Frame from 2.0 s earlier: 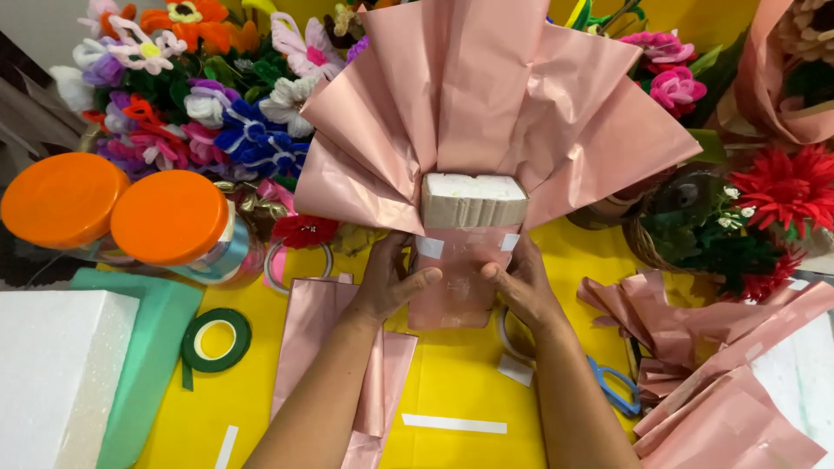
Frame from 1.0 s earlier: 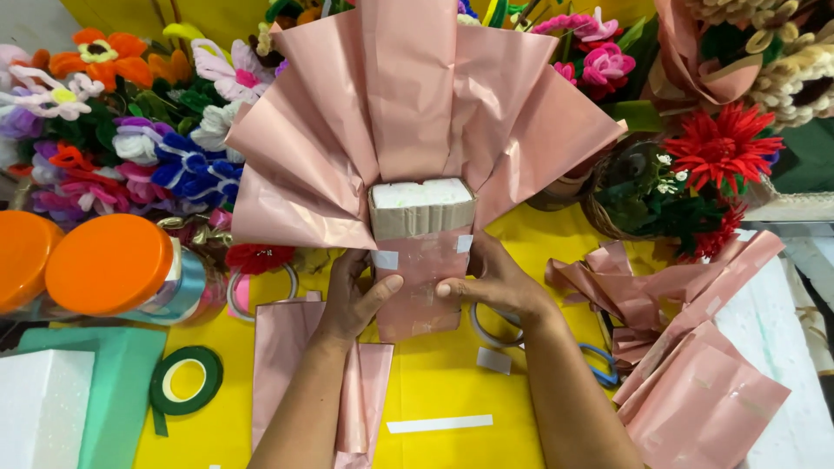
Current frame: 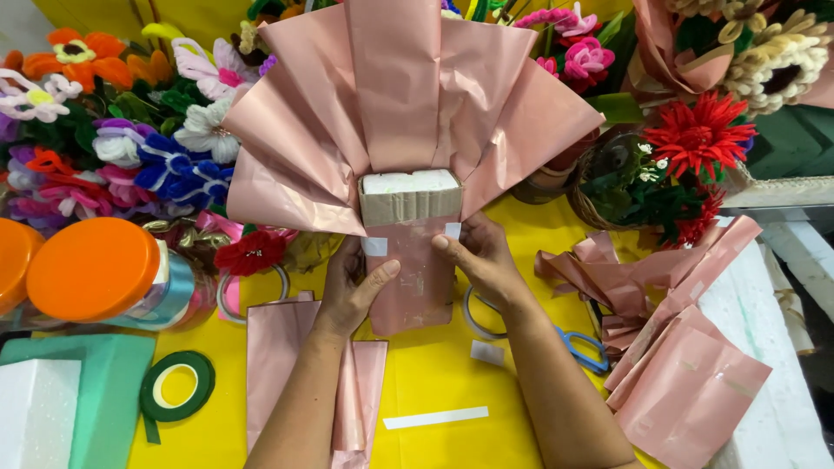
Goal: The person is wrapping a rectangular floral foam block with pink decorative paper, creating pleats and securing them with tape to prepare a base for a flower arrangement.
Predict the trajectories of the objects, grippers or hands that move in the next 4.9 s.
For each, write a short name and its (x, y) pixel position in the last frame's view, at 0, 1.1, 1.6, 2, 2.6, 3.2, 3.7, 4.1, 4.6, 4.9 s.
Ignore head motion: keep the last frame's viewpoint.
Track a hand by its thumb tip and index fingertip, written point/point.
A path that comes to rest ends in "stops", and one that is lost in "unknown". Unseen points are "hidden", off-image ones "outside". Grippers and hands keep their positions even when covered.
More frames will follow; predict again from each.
wide creased pink paper sheet: (691, 387) (691, 387) (691, 387) (681, 398) (682, 405) (544, 386) (519, 346) (532, 379) (575, 362) (568, 365)
left hand: (400, 260)/(393, 235) (409, 282)/(390, 237) (403, 280)/(383, 229) (393, 282)/(380, 227) (384, 275)/(373, 227) (423, 314)/(428, 266) (442, 295)/(476, 281) (485, 375)/(541, 360) (475, 330)/(485, 306) (470, 326)/(475, 312)
right hand: (430, 236)/(428, 222) (439, 256)/(461, 203) (699, 322)/(709, 302) (704, 361)/(751, 339) (734, 378)/(737, 376) (645, 342)/(643, 345) (614, 330)/(600, 329) (542, 371)/(545, 293) (629, 369)/(626, 350) (639, 368)/(639, 363)

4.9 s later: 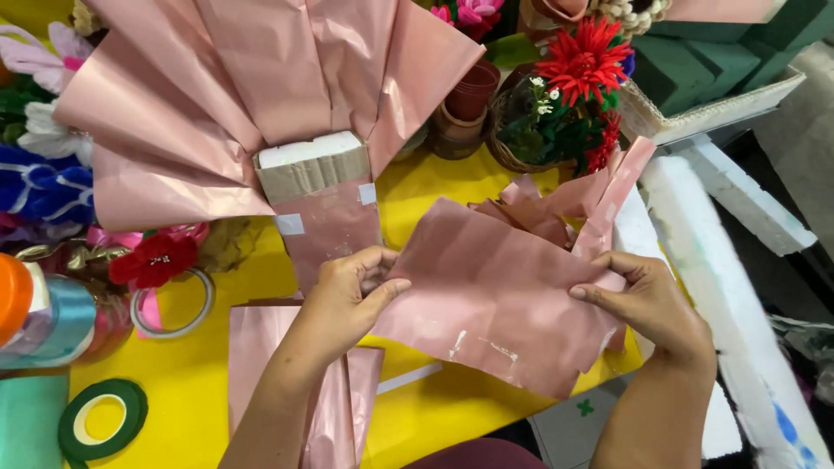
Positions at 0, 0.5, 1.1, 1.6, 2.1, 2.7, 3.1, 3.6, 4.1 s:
wide creased pink paper sheet: (495, 294) (503, 300) (459, 299) stops
folded pink paper rectangle: (267, 352) (267, 352) (279, 343) (308, 363) stops
long folded pink paper strip: (610, 202) (610, 202) (610, 202) (610, 202) (610, 202) (610, 202) (610, 202) (577, 211) (644, 293)
left hand: (409, 283)/(413, 269) (295, 292)/(305, 259) (142, 407)/(188, 364) (340, 330)/(339, 316) (263, 350)/(259, 340) (262, 348)/(260, 335) (263, 346)/(260, 332) (260, 348)/(255, 332) (283, 364)/(279, 342)
right hand: (574, 291)/(574, 286) (564, 283)/(591, 235) (312, 358)/(320, 274) (453, 301)/(454, 261) (591, 245)/(623, 219) (599, 252)/(615, 226) (631, 254)/(691, 230) (553, 243)/(599, 191) (667, 257)/(650, 235)

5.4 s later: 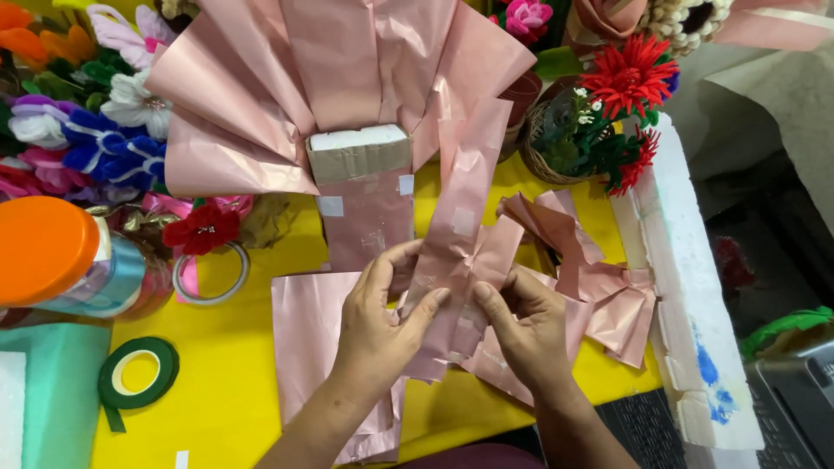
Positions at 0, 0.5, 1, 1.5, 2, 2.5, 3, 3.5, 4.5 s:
long folded pink paper strip: (459, 221) (542, 351) (514, 400) (541, 402) (426, 217) (482, 203) (559, 203) (523, 247) (450, 345)
small pleated pink paper piece: (493, 267) (484, 273) (483, 284) (492, 267) (478, 268) (506, 262) (533, 260) (520, 278) (502, 265)
left hand: (443, 293)/(420, 247) (421, 323)/(450, 314) (471, 351)/(472, 356) (473, 373)/(486, 377) (443, 316)/(423, 290) (481, 338)/(383, 244) (463, 329)/(484, 310) (455, 337)/(487, 332) (478, 320)/(471, 309)
right hand: (480, 286)/(486, 308) (439, 325)/(462, 352) (491, 309)/(500, 325) (498, 289)/(503, 304) (497, 331)/(494, 297) (497, 312)/(527, 278) (504, 323)/(538, 274) (515, 335)/(532, 286) (532, 323)/(553, 276)

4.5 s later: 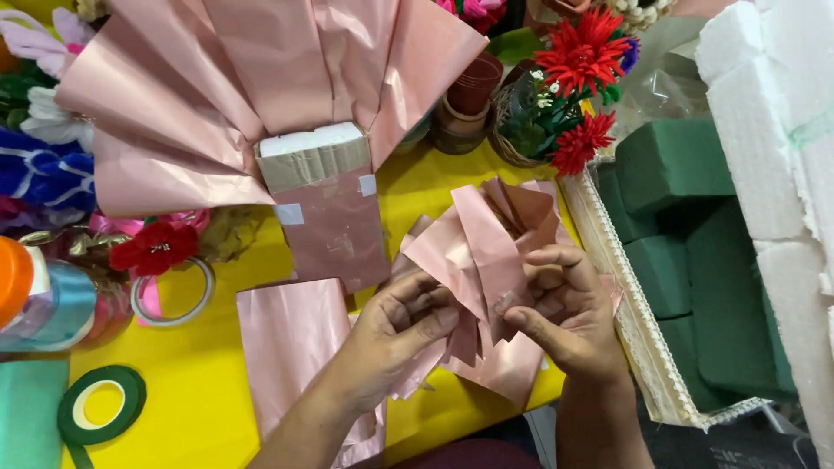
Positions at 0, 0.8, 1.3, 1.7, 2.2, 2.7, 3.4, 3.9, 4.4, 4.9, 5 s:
long folded pink paper strip: (420, 352) (390, 380) stops
small pleated pink paper piece: (476, 258) (489, 258) (464, 249) (448, 252) (442, 259) (450, 259) (418, 295) (409, 293) (410, 291) (415, 294) (419, 292)
left hand: (454, 317)/(447, 305) (421, 288)/(432, 238) (444, 306)/(443, 288) (444, 307)/(447, 291) (412, 278)/(446, 281) (407, 287)/(425, 275) (419, 320)/(433, 285) (414, 303)/(436, 294) (422, 301)/(438, 305) (417, 322)/(443, 308) (410, 317)/(422, 342)
right hand: (509, 315)/(528, 265) (513, 284)/(502, 245) (481, 288)/(481, 287) (469, 293)/(486, 253) (461, 306)/(474, 253) (474, 295)/(478, 287) (463, 307)/(448, 299) (454, 305)/(452, 298) (448, 318)/(448, 280) (438, 309)/(471, 219) (438, 306)/(469, 223)

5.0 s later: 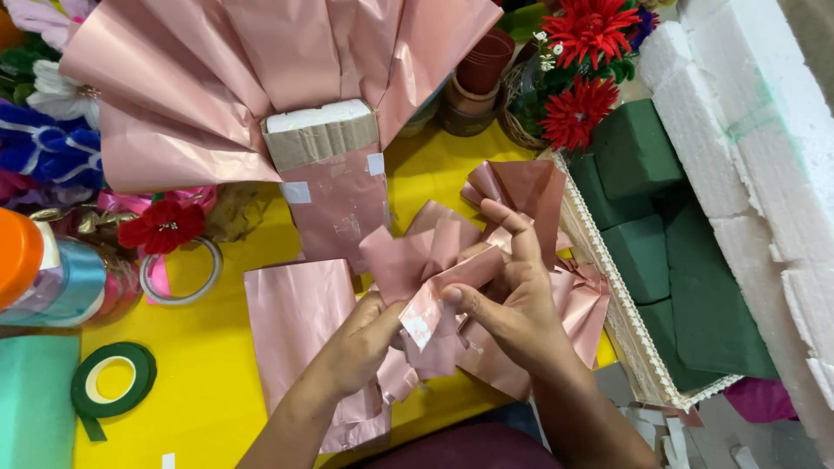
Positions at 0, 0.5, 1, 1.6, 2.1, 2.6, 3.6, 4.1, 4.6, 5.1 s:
small pleated pink paper piece: (427, 278) (440, 265) (397, 263) (388, 260) (401, 264) (365, 265) (328, 317) (122, 383) (302, 334) (320, 331)
fan-shaped pleated pink paper: (524, 195) (524, 195) (524, 195) (524, 195) (524, 195) (524, 195) (524, 195) (524, 195) (524, 195) (608, 126)
left hand: (418, 303)/(430, 328) (418, 276)/(419, 285) (408, 299)/(414, 268) (419, 303)/(390, 244) (420, 304)/(412, 285) (390, 290)/(392, 278) (358, 336)/(362, 392) (119, 298)/(188, 312) (302, 342)/(313, 320) (324, 344)/(328, 328)
right hand: (447, 291)/(479, 208) (435, 298)/(444, 220) (409, 280)/(434, 222) (419, 271)/(451, 214) (410, 280)/(422, 274) (405, 305)/(405, 271) (380, 358)/(383, 352) (494, 293)/(484, 280) (529, 244)/(577, 202) (615, 163)/(632, 196)

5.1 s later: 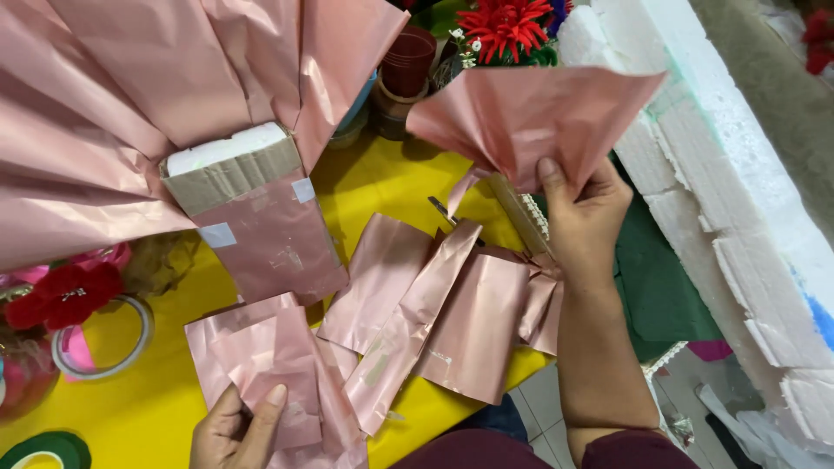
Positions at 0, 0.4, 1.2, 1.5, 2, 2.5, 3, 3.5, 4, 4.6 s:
small pleated pink paper piece: (274, 378) (375, 358) (403, 278) (398, 270) (395, 274) (394, 276) (397, 311) (428, 381) (444, 414) (417, 329)
fan-shaped pleated pink paper: (534, 124) (516, 147) (509, 215) (512, 216) (498, 212) (493, 218) (525, 227) (523, 223) (517, 274) (559, 215)
left hand: (280, 391)/(283, 371) (367, 394)/(344, 329) (433, 275)/(379, 222) (453, 280)/(430, 252) (434, 293)/(432, 279) (429, 288)/(449, 264) (447, 306)/(452, 301) (465, 337)/(469, 333) (451, 343)/(461, 349) (469, 320)/(475, 314)
right hand: (546, 161)/(567, 191) (537, 192)/(533, 168) (444, 267)/(461, 235) (446, 264)/(463, 248) (478, 247)/(467, 233) (477, 260)/(464, 280) (456, 277)/(461, 253) (459, 275)/(466, 221) (494, 269)/(456, 250) (485, 240)/(481, 230)

